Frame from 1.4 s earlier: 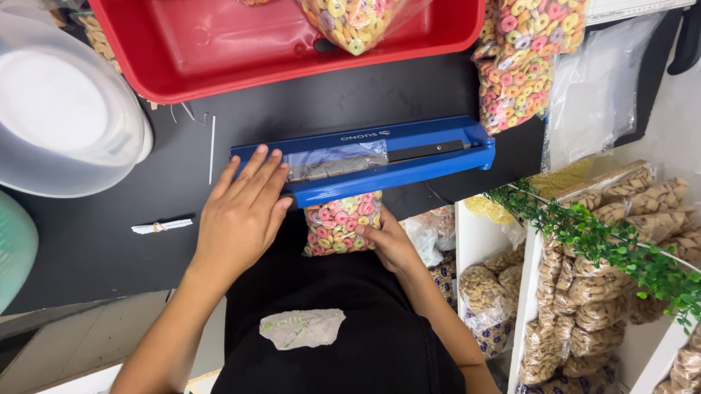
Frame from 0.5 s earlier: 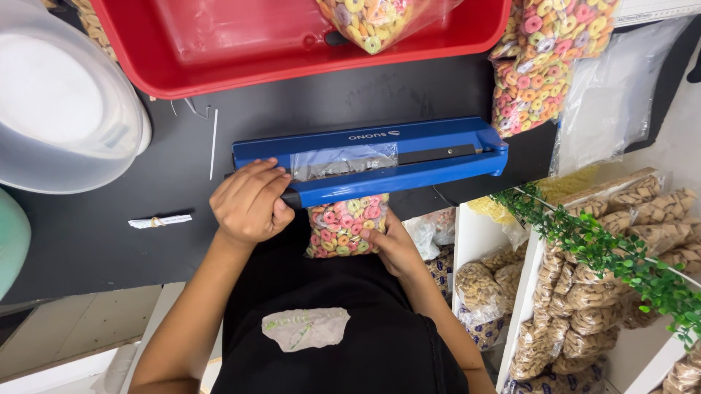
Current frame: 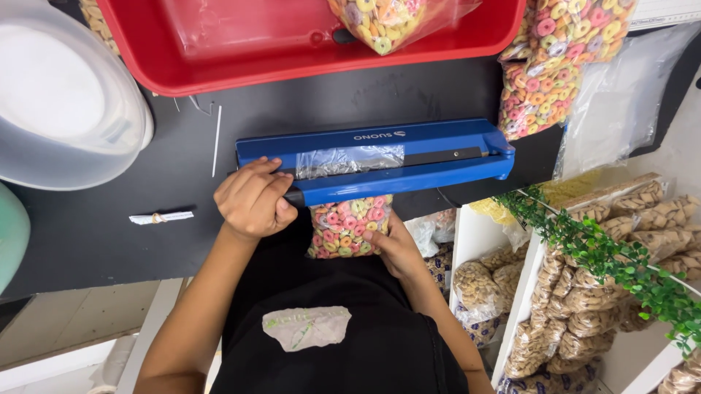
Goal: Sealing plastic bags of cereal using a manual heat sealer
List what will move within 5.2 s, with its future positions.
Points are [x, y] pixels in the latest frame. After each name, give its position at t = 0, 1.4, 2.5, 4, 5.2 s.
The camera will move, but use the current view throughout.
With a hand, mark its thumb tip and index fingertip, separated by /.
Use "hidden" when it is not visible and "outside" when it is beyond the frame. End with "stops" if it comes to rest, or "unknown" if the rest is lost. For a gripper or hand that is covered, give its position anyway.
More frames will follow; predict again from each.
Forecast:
blue heat sealer: [378, 166] [376, 167] [377, 167] [381, 186] [381, 186]
clear bag of colorful cereal rings: [350, 219] [350, 219] [351, 218] [350, 218] [344, 258]
left hand: [288, 201]/[294, 182] [285, 201]/[293, 183] [286, 199]/[293, 182] [332, 229]/[318, 197] [320, 256]/[324, 252]
right hand: [364, 233]/[366, 202] [365, 234]/[367, 204] [366, 233]/[367, 203] [361, 238]/[362, 204] [379, 251]/[376, 245]

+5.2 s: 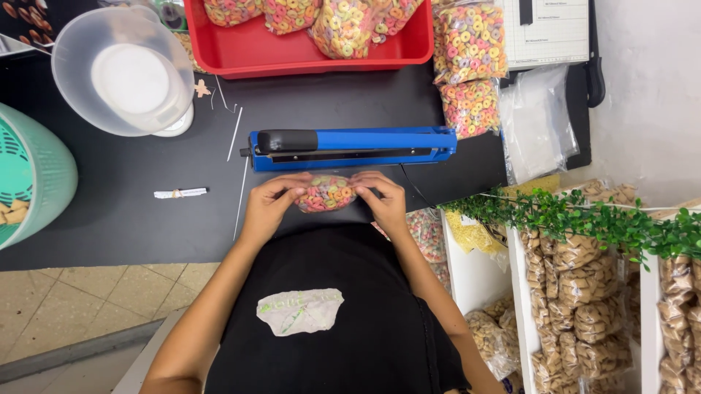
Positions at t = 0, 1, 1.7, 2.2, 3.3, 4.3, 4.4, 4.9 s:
clear bag of colorful cereal rings: [325, 194] [322, 188] [322, 189] [319, 185] [326, 185] [338, 182] [338, 181] [333, 188]
left hand: [305, 189]/[309, 188] [314, 191]/[310, 162] [313, 182]/[308, 167] [291, 173]/[281, 159] [320, 214]/[306, 184] [328, 196]/[318, 174] [332, 197]/[319, 173] [330, 214]/[312, 173]
right hand: [353, 186]/[351, 185] [335, 185]/[339, 161] [336, 177]/[341, 161] [353, 171]/[360, 154] [330, 214]/[342, 169] [348, 183]/[355, 167] [348, 183]/[355, 166] [356, 186]/[358, 164]

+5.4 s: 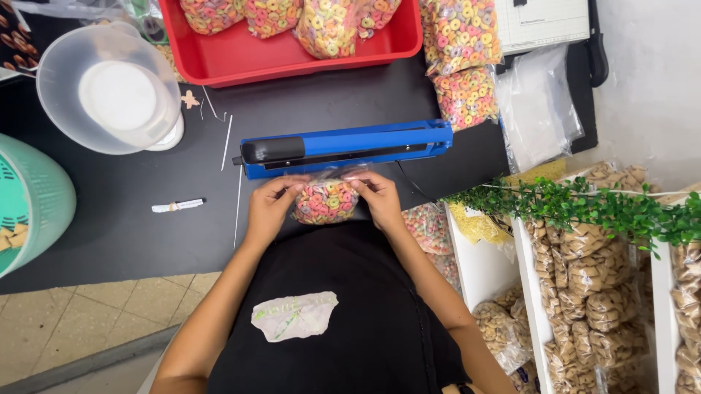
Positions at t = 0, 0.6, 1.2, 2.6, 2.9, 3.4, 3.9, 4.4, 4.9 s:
clear bag of colorful cereal rings: [325, 200] [331, 190] [335, 189] [149, 200] [54, 175] [43, 130] [33, 125] stops
clear bag of colorful cereal rings: hidden hidden hidden outside outside outside outside outside [241, 132]
left hand: [305, 185]/[307, 184] [304, 161]/[305, 165] [297, 155]/[294, 157] [110, 197]/[115, 192] outside outside [139, 184]/[143, 169] [144, 196]/[151, 183] [281, 221]/[166, 139]
right hand: [349, 180]/[347, 175] [355, 157]/[356, 154] [358, 152]/[360, 156] [340, 180]/[332, 176] [343, 176]/[338, 173] [351, 177]/[345, 174] [385, 29]/[374, 29] outside [271, 124]/[275, 114]

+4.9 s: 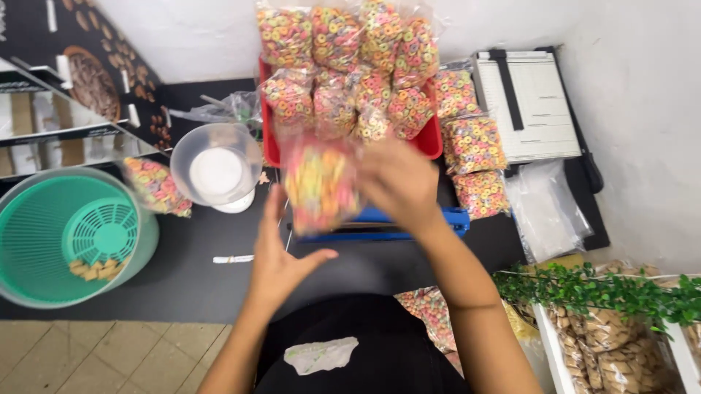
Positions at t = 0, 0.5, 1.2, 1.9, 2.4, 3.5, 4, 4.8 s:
clear bag of colorful cereal rings: [320, 186] [345, 257] [352, 268] [343, 261] [341, 256] [347, 260] [349, 257] [356, 253]
left hand: [337, 254]/[272, 186] [334, 275]/[335, 237] [338, 281]/[342, 281] [319, 256]/[325, 258] [311, 251]/[314, 249] [343, 274]/[335, 247] [330, 255]/[326, 256] [328, 251]/[328, 254]
right hand: [348, 176]/[354, 169] [367, 278]/[368, 262] [379, 263]/[379, 257] [375, 257]/[376, 247] [371, 253]/[372, 239] [358, 272]/[363, 249] [375, 250]/[376, 249] [389, 255]/[388, 244]

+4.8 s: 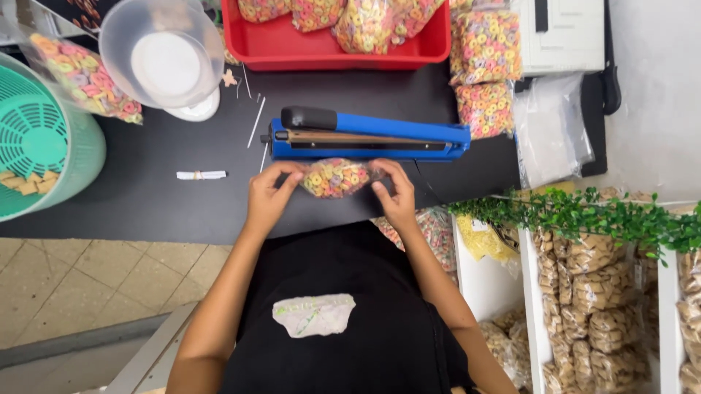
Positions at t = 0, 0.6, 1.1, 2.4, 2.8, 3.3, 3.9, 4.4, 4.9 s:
clear bag of colorful cereal rings: [335, 177] [334, 181] [340, 181] [349, 182] [345, 183] [334, 178] stops
left hand: [302, 174]/[302, 178] [305, 177]/[307, 178] [297, 173]/[300, 176] [339, 172]/[342, 166] [337, 173]/[347, 161] [320, 187]/[310, 149] [309, 168]/[302, 152] [316, 177]/[302, 146] [316, 169]/[309, 150]
right hand: [372, 180]/[372, 168] [365, 186]/[364, 181] [374, 191]/[387, 195] [376, 179]/[376, 177] [345, 187]/[355, 153] [350, 177]/[356, 161] [368, 168]/[372, 167] [372, 175]/[378, 163] [368, 172]/[372, 161]

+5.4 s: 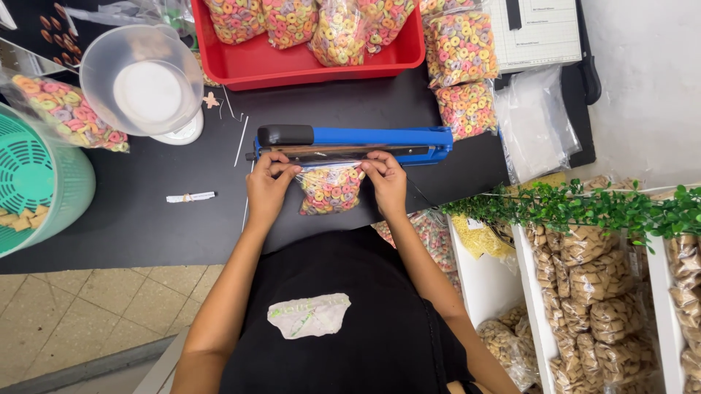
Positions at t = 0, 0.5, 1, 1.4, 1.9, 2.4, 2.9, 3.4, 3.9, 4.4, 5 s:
left hand: [299, 166]/[287, 162] [298, 169]/[287, 161] [295, 167]/[283, 161] [289, 174]/[280, 167] [323, 217]/[304, 186] [326, 208]/[312, 177] [315, 198]/[308, 180] [323, 145]/[320, 126] [335, 136]/[332, 137] [344, 133]/[333, 131] [347, 133]/[335, 135]
right hand: [363, 164]/[369, 153] [365, 164]/[366, 158] [373, 160]/[373, 156] [381, 164]/[381, 158] [343, 211]/[348, 175] [346, 201]/[353, 169] [348, 188]/[346, 177] [351, 186]/[345, 182] stops

